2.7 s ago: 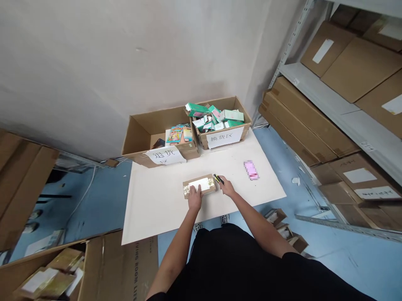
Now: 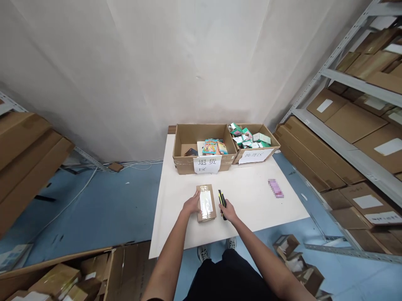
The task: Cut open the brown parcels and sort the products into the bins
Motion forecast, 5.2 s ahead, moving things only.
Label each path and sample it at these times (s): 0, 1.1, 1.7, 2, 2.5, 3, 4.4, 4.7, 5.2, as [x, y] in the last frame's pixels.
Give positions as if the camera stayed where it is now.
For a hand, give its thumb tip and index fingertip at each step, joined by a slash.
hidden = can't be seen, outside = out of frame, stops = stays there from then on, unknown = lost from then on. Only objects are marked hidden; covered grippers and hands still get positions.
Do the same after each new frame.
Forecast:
brown cardboard parcel with white label: [206, 203] [215, 203] stops
yellow and black utility knife: [222, 203] [229, 217] [235, 194] [238, 197] [238, 202] [242, 205] [238, 190] [236, 195] [238, 199]
left hand: [201, 214]/[202, 192] [215, 214]/[208, 195] [220, 213]/[212, 205] [219, 207]/[217, 196] [220, 206]/[216, 195] [220, 207]/[217, 196] [220, 210]/[217, 198] [219, 210]/[215, 202] [219, 210]/[216, 201]
right hand: [219, 204]/[220, 204] [229, 223]/[223, 213] [228, 199]/[238, 190] [237, 196]/[239, 191] [238, 200]/[236, 196] [240, 207]/[238, 201] [230, 197]/[239, 188] [235, 195]/[235, 190] [237, 199]/[235, 195]

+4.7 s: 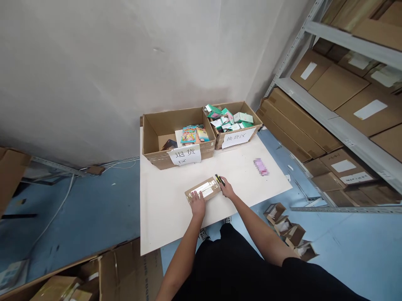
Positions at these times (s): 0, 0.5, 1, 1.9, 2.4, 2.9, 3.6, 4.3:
brown cardboard parcel with white label: [203, 191] [203, 192] [202, 191] [214, 191] [215, 193] [215, 194] [211, 200] [204, 199]
yellow and black utility knife: [220, 181] [223, 186] [235, 190] [242, 182] stops
left hand: [205, 199]/[201, 192] [205, 199]/[201, 191] [205, 198]/[200, 191] [215, 195]/[207, 197] [210, 194]/[208, 199] [210, 195]/[210, 201] [208, 185]/[207, 183] [192, 196]/[189, 190]
right hand: [219, 182]/[220, 177] [221, 186]/[219, 182] [233, 187]/[233, 189] [213, 187]/[219, 176] stops

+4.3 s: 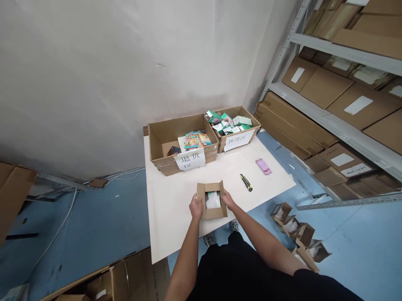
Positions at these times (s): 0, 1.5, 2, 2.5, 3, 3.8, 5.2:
brown cardboard parcel with white label: [212, 201] [213, 202] [215, 202] [211, 196] [208, 197] [208, 198] [186, 199]
green and white product box: [212, 198] [212, 198] [212, 198] [211, 196] [209, 197] [209, 198] [225, 189]
left hand: [200, 198]/[196, 193] [217, 220]/[217, 219] [216, 219]/[217, 218] [214, 213]/[215, 213] [214, 216]/[215, 216] [213, 216]/[215, 216] [207, 201]/[206, 192]
right hand: [220, 196]/[218, 188] [216, 181]/[214, 182] [221, 186]/[217, 184] [217, 200]/[212, 197] [205, 191]/[206, 187] [208, 197]/[207, 189] [227, 190]/[225, 184]

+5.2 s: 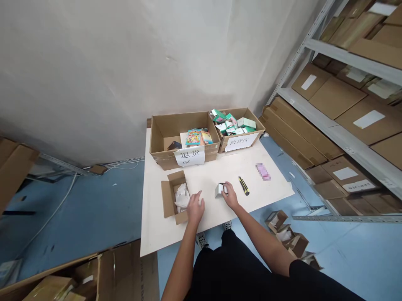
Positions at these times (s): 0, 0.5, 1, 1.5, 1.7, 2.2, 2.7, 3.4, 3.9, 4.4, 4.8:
light blue tumbler: hidden [220, 189] [219, 188] [238, 165] [240, 163] [238, 154] [241, 151] [245, 159] [244, 158] [234, 170] [224, 177]
left hand: [201, 201]/[201, 191] [216, 190]/[216, 186] [218, 196]/[215, 184] [226, 190]/[215, 171] [232, 166]/[220, 153] [245, 151]/[221, 132] [248, 147]/[225, 129] [252, 148]/[227, 131] [253, 151]/[226, 133] [238, 164]/[228, 153] [226, 178]/[217, 168]
right hand: [223, 192]/[221, 185] [225, 188]/[221, 186] [219, 194]/[220, 186] [236, 158]/[240, 153] [233, 154]/[238, 151] [240, 173]/[237, 145] [241, 170]/[245, 144] [251, 169]/[245, 145] [246, 170]/[244, 146] [237, 178]/[234, 159] [226, 182]/[227, 186]

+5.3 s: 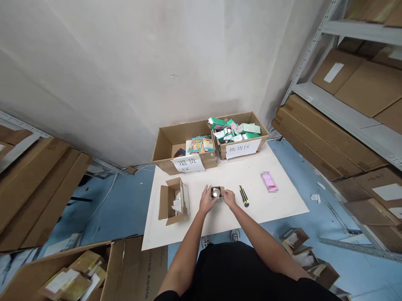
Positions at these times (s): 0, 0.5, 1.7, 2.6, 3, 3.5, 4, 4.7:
brown cardboard parcel with white label: [174, 201] [174, 201] [174, 201] [174, 201] [174, 203] [198, 193] [341, 251] hidden
green and white product box: [216, 194] [217, 193] [249, 100] hidden hidden hidden hidden hidden
left hand: [218, 197]/[212, 188] [216, 199]/[214, 193] [245, 110]/[242, 101] [200, 154]/[197, 144] [173, 214]/[175, 206] [191, 216]/[195, 216] [318, 266]/[323, 270] outside
right hand: [222, 190]/[223, 197] [219, 201]/[220, 195] [249, 108]/[250, 103] [218, 154]/[214, 146] [175, 208]/[169, 204] [206, 214]/[203, 212] [333, 286]/[330, 274] outside

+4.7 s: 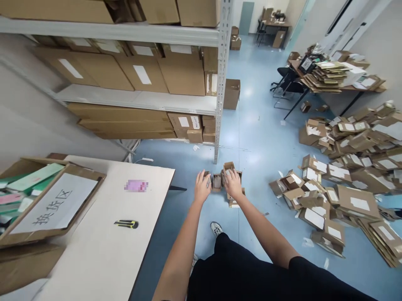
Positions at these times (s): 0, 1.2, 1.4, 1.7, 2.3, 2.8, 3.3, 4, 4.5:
left hand: [210, 183]/[211, 174] outside unknown
right hand: [227, 183]/[224, 176] outside unknown

